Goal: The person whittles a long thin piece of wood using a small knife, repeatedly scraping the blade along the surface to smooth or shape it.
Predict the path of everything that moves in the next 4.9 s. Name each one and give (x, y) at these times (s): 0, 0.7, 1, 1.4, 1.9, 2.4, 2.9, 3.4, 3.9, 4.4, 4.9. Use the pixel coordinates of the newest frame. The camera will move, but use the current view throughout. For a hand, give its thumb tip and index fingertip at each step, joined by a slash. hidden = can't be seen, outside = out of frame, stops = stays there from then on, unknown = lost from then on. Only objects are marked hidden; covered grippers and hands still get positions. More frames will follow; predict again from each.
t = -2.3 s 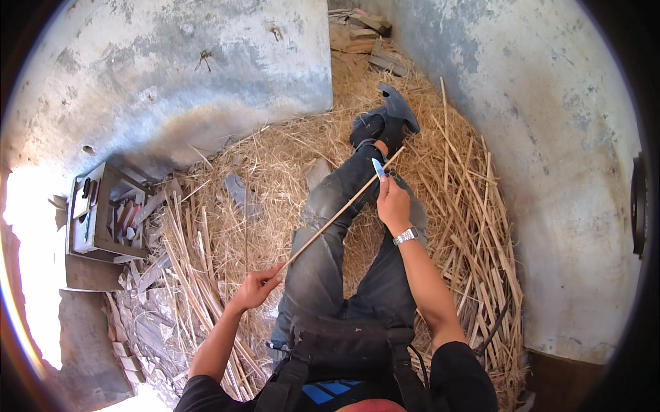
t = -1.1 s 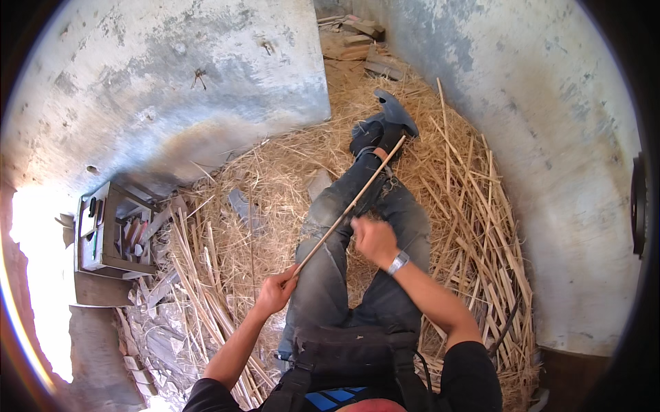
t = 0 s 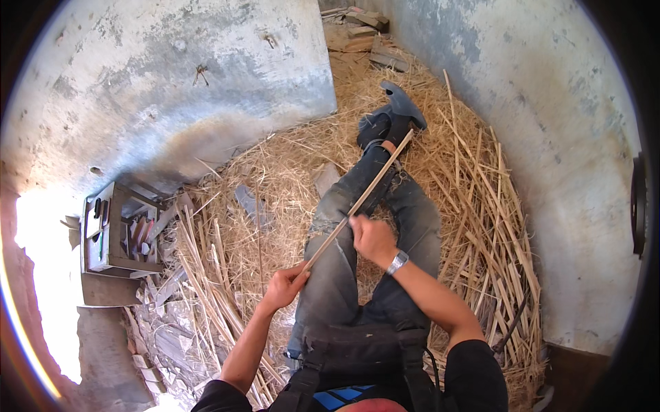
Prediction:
small knife with pink handle: (351, 219) (373, 193) (335, 244) (354, 211) (361, 204) (372, 194) (394, 167) (365, 201) (351, 225) (330, 254) (324, 260)
left hand: (308, 274)/(309, 262) (312, 271)/(313, 267) (313, 268)/(314, 267) (323, 263)/(323, 256) (323, 265)/(322, 257) (326, 267)/(323, 255) (322, 270)/(319, 255) (320, 269)/(314, 256) (319, 266)/(316, 258) (320, 265)/(320, 258) (322, 266)/(325, 268)
right hand: (356, 218)/(360, 224) (377, 195)/(379, 205) (342, 241)/(349, 246) (359, 215)/(359, 220) (362, 210)/(363, 216) (372, 200)/(374, 208) (392, 174)/(393, 183) (371, 202)/(373, 208) (355, 222)/(360, 227) (340, 248)/(346, 251) (333, 257)/(344, 261)

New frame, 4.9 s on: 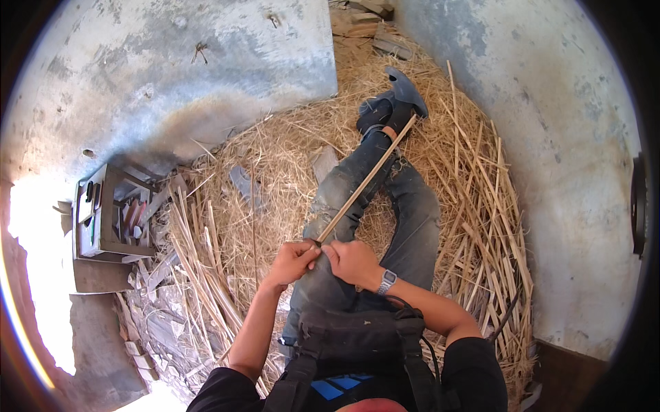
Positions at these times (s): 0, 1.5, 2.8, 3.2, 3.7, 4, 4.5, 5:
small knife with pink handle: (320, 245) (367, 170) (427, 170) (411, 172) (416, 188) (417, 190) (486, 227) (529, 279)
long thin wooden strip: (350, 202) (346, 208) (365, 204) (361, 207) (349, 208) (351, 216) (402, 227) (483, 158)
left hand: (318, 251)/(320, 253) (302, 260)/(296, 282) (299, 275)/(296, 292) (296, 279)/(296, 274) (297, 273)/(295, 261) (302, 271)/(298, 257) (265, 246)/(269, 237) (222, 231)/(223, 225)
right hand: (329, 242)/(340, 247) (369, 166)/(375, 178) (418, 152)/(415, 167) (392, 165)/(404, 184) (399, 181)/(401, 192) (400, 184)/(397, 186) (500, 198)/(494, 205) (543, 269)/(538, 277)

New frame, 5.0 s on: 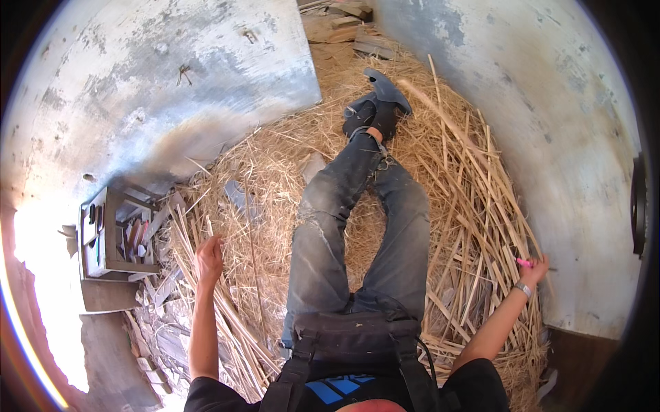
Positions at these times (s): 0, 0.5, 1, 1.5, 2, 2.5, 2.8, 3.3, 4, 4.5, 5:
small knife with pink handle: (530, 264) (470, 291) (475, 251) (458, 202) (365, 195) (356, 196) (344, 207) (369, 208) (318, 237) (323, 224) (335, 216)
long thin wooden strip: hidden hidden (239, 281) (272, 227) (325, 203) (315, 189) (225, 142) (207, 189) (329, 207) (323, 212) (331, 213)
left hand: (216, 244)/(217, 237) (266, 306)/(254, 298) (245, 292)/(244, 288) (252, 290)/(251, 291) (295, 254)/(294, 255) (290, 241)/(288, 241) (236, 203)/(242, 203) (219, 216)/(221, 209) (310, 245)/(316, 242) (305, 254)/(307, 248) (308, 264)/(309, 258)
right hand: (544, 252)/(539, 260) (482, 281)/(477, 282) (474, 238)/(472, 243) (460, 191)/(452, 186) (351, 204)/(346, 193) (338, 195)/(337, 192) (325, 215)/(328, 208) (364, 206)/(361, 196) (321, 235)/(334, 239) (319, 233)/(337, 234) (343, 211)/(359, 214)

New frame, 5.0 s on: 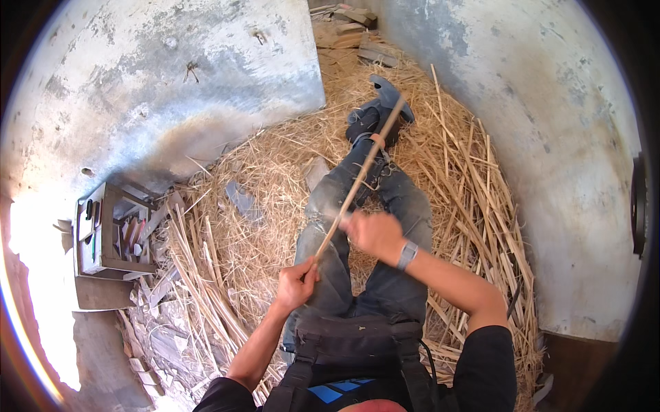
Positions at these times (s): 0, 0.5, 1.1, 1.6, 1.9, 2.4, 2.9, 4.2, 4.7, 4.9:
small knife with pink handle: (344, 219) (444, 171) (448, 216) (452, 199) (482, 208) (492, 226) (439, 180) (443, 178) stops
long thin wooden strip: (340, 216) (370, 215) (421, 211) (358, 227) (345, 220) (381, 216) (408, 191) (396, 192) stops
left hand: (315, 267)/(317, 260) (325, 285)/(327, 276) (371, 269)/(378, 242) (330, 283)/(336, 257) (323, 273)/(337, 246) (365, 252)/(373, 222) (388, 230)/(393, 203) (371, 236)/(376, 208) stops
right hand: (353, 215)/(368, 219) (433, 162)/(424, 169) (438, 204)/(426, 215) (423, 197)/(425, 213) (449, 211)/(453, 220) (457, 221)/(467, 214) (422, 186)/(432, 191) (417, 174)/(421, 176) (418, 181)/(422, 190) (418, 180)/(421, 189)

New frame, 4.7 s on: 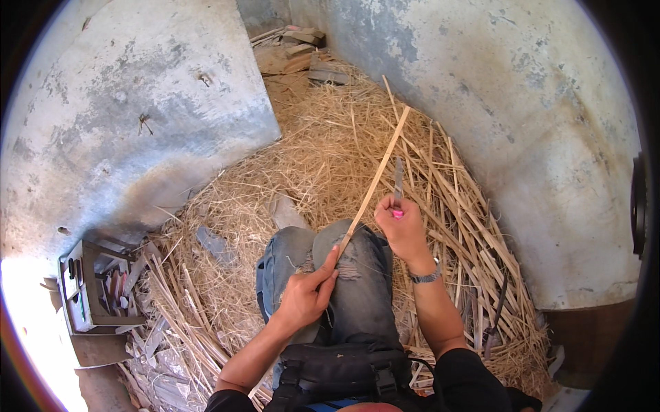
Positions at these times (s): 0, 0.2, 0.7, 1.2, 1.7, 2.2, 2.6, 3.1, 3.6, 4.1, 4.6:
small knife with pink handle: (398, 197) (399, 199) (398, 200) (393, 204) (405, 216) (524, 215) (367, 237) (376, 189) (349, 229) (408, 147) (446, 178)
long thin wooden strip: (351, 230) (350, 228) (350, 229) (353, 230) (357, 232) (348, 227) (344, 242) (333, 242) (332, 240) (335, 240) (342, 241)
left hand: (334, 275)/(335, 249) (333, 275)/(334, 249) (335, 276)/(337, 247) (335, 273)/(335, 246) (332, 269)/(334, 245) (323, 277)/(327, 252) (317, 286)/(326, 263) (306, 299)/(313, 276) (300, 297)/(312, 277) (300, 300)/(311, 279) (318, 282)/(329, 260)
right hand: (373, 210)/(379, 218) (373, 210)/(377, 218) (368, 208)/(368, 212) (371, 209)/(372, 215) (396, 221)/(392, 229) (528, 198)/(522, 210) (374, 235)/(381, 246) (378, 189)/(390, 200) (354, 219)/(372, 219) (406, 155)/(408, 156) (431, 171)/(436, 173)

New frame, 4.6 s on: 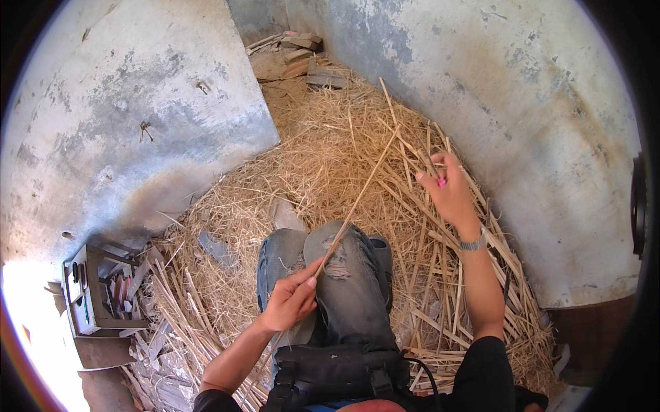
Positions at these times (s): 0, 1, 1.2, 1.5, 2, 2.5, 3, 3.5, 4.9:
small knife with pink handle: (438, 176) (409, 262) (444, 208) (373, 256) (373, 246) (358, 222) (356, 228) (371, 220) (356, 219)
long thin wooden strip: (336, 241) (342, 235) (346, 233) (344, 237) (346, 235) (345, 237) (346, 237) (346, 232) (342, 234)
left hand: (313, 281)/(324, 260) (330, 264)/(334, 240) (334, 263)/(337, 239) (337, 267)/(336, 240) (336, 268)/(336, 241) (337, 266)/(337, 239) (335, 266)/(339, 240) (338, 264)/(340, 238) (332, 263)/(336, 239)
right hand: (423, 170)/(428, 172) (392, 272)/(392, 272) (423, 205)/(423, 205) (351, 258)/(356, 252) (364, 250)/(366, 257) (360, 225)/(359, 232) (357, 228)/(366, 247) (368, 227)/(368, 240) (361, 214)/(360, 224)

